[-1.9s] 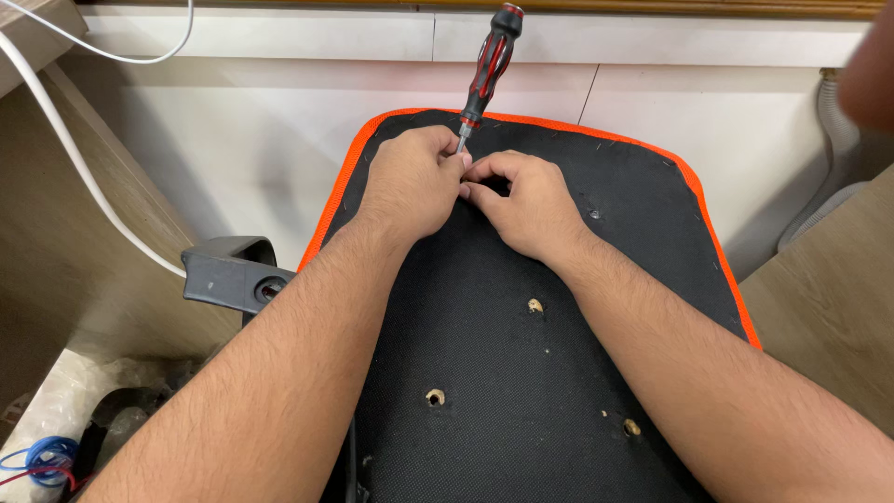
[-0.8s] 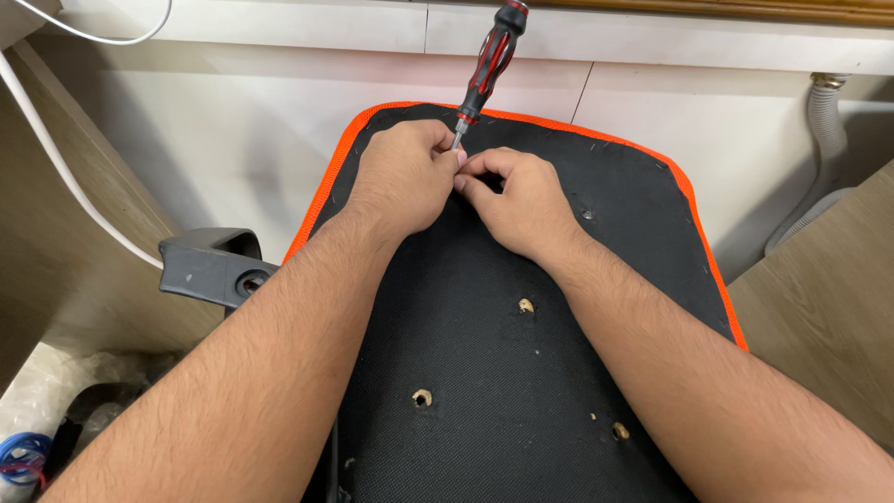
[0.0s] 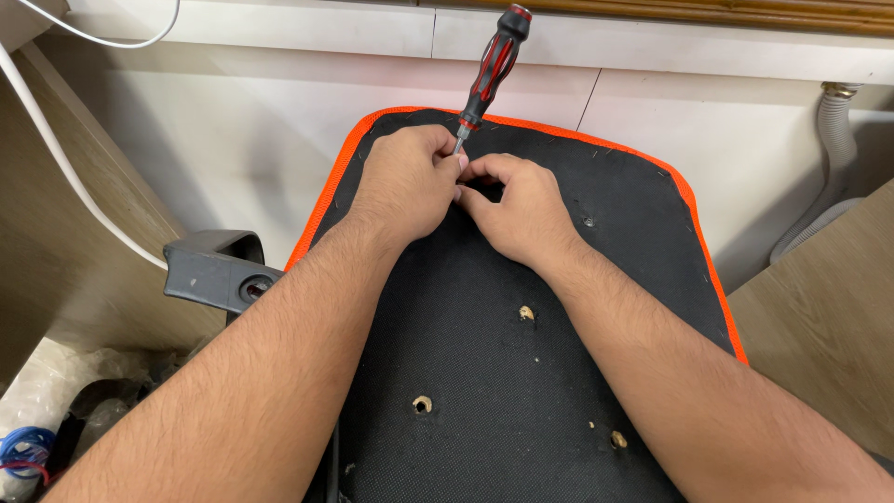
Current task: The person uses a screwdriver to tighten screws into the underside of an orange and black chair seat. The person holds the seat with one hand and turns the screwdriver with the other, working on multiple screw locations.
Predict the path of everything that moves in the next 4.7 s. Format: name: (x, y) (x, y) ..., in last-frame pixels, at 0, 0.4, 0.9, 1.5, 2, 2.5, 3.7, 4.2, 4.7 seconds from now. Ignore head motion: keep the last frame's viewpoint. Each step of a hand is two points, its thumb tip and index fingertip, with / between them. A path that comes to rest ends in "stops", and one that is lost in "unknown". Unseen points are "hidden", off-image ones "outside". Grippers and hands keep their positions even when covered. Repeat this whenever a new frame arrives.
red and black screwdriver: (483, 89) (478, 88) (455, 85) (461, 85) (456, 84) (468, 110) (469, 109) (468, 95) (473, 146)
left hand: (460, 160)/(459, 166) (456, 152)/(457, 166) (449, 145)/(446, 163) (455, 158)/(454, 161) (451, 161)/(444, 170) (454, 172)/(442, 178) (452, 169)/(447, 175) (456, 158)/(449, 171) (444, 153)/(440, 176)

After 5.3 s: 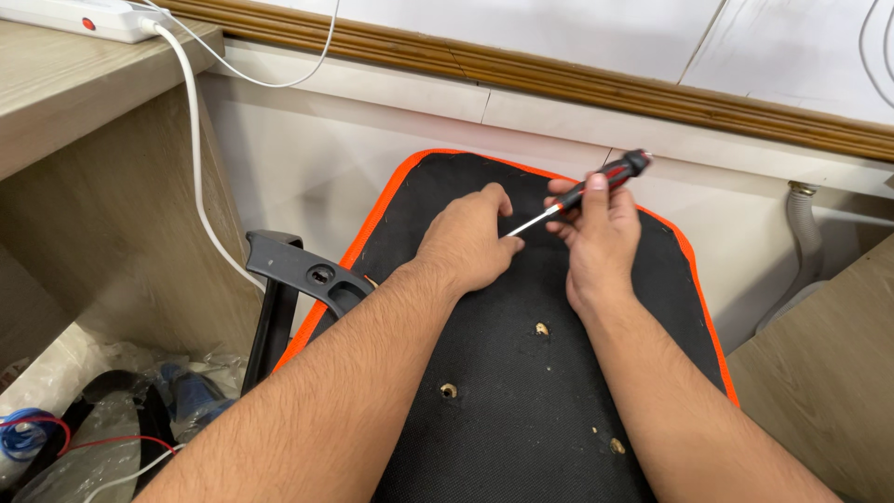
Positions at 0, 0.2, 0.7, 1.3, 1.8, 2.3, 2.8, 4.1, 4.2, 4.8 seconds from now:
red and black screwdriver: (580, 193) (600, 199) (576, 206) (577, 223) (574, 220) (574, 222) (569, 227) (583, 210) (583, 213) (581, 189)
left hand: (516, 245)/(501, 215) (496, 237)/(495, 199) (485, 230)/(485, 220) (479, 244)/(492, 209) (500, 250)/(490, 218) (505, 254)/(490, 222) (504, 255)/(488, 223) (491, 241)/(495, 194) (489, 238)/(495, 191) (508, 250)/(500, 200)
right hand: (599, 176)/(584, 178) (627, 179)/(617, 187) (587, 187)/(593, 192) (586, 209)/(595, 208) (586, 207)/(590, 211) (587, 209)/(592, 209) (580, 215)/(587, 215) (599, 197)/(603, 199) (599, 202)/(605, 203) (596, 173)/(610, 165)

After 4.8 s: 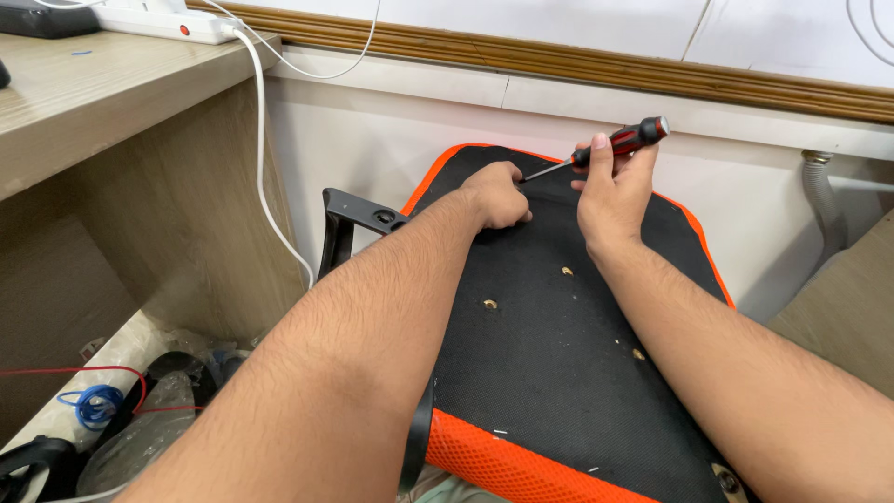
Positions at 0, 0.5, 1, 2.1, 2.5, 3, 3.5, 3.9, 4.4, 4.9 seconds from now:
red and black screwdriver: (590, 155) (592, 168) (557, 137) (534, 119) (532, 122) (546, 128) (545, 110) (549, 115) (546, 122) (551, 130)
left hand: (527, 217)/(518, 177) (519, 215)/(519, 179) (513, 212)/(504, 177) (532, 221)/(527, 160) (525, 219)/(526, 178) (519, 210)/(516, 163) (551, 174)/(548, 125) (559, 175)/(539, 123) (546, 166)/(532, 107) (559, 139)/(546, 129)
right hand: (601, 138)/(615, 133) (607, 154)/(623, 144) (560, 118)/(576, 112) (516, 132)/(519, 134) (512, 138)/(510, 150) (517, 152)/(519, 162) (527, 161)/(522, 165) (535, 168)/(528, 173) (521, 178)/(523, 179) (523, 189)/(533, 184)

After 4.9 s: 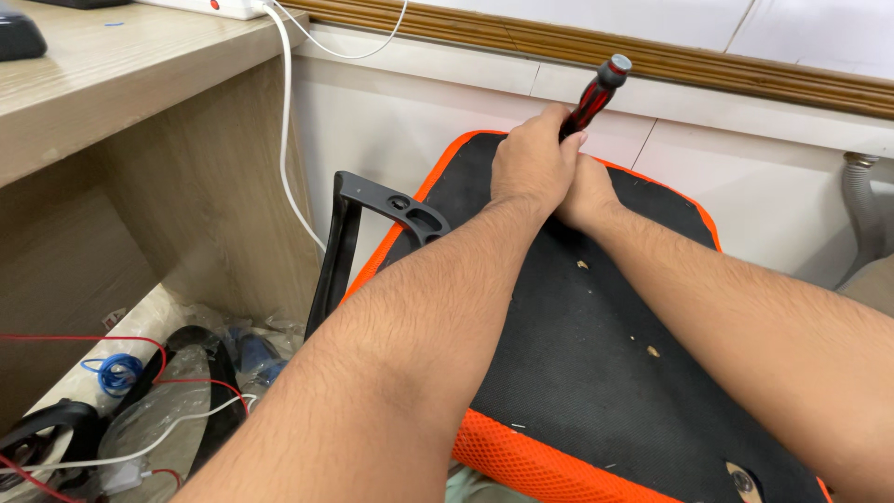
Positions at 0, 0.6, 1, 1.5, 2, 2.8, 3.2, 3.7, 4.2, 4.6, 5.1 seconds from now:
red and black screwdriver: (573, 126) (537, 112) (539, 107) (535, 105) (534, 107) (532, 107) (543, 108) (546, 110) (552, 117) (542, 113) (541, 111)
black plastic chair armrest: (381, 198) (381, 198) (430, 325) (437, 321) (447, 333) (437, 343) (361, 224) stops
left hand: (582, 135)/(568, 124) (546, 122)/(534, 115) (543, 118)/(535, 115) (541, 113)/(535, 115) (538, 110)/(540, 112) (537, 108)/(538, 104) (543, 119)/(540, 110) (540, 120)/(546, 111) (550, 137)/(544, 139) (535, 143)/(532, 153) (531, 155)/(524, 163)
right hand: (540, 184)/(550, 180) (523, 234)/(519, 226) (432, 241)/(429, 212) (400, 220)/(419, 231) (408, 257)/(422, 239) (440, 255)/(433, 250) (566, 181)/(563, 173) (556, 121)/(559, 92) (551, 89)/(561, 91) (533, 103)/(541, 98) (530, 108)/(539, 108)

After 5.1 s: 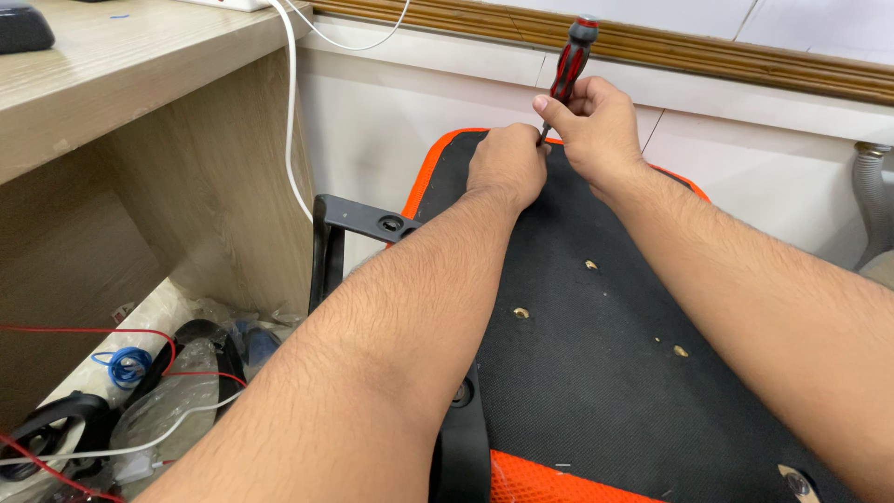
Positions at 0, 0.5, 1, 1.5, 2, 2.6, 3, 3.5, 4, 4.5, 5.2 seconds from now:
red and black screwdriver: (555, 103) (556, 104) (552, 104) (552, 105) (566, 115) (654, 152) (643, 175) (641, 180) stops
left hand: (544, 149)/(536, 158) (542, 153)/(536, 158) (544, 149)/(539, 159) (539, 157)/(541, 148) (543, 162)/(548, 161) (525, 191)/(525, 158) (525, 192)/(528, 171) (531, 201)/(531, 174) (537, 200)/(534, 187) (522, 200)/(523, 191) (525, 200)/(513, 190)
right hand: (544, 101)/(552, 101) (541, 102)/(541, 104) (540, 110)/(541, 109) (537, 112)/(544, 106) (545, 117)/(555, 117) (635, 137)/(641, 140) (634, 158)/(637, 165) (636, 162)/(634, 170) (636, 162)/(627, 170) stops

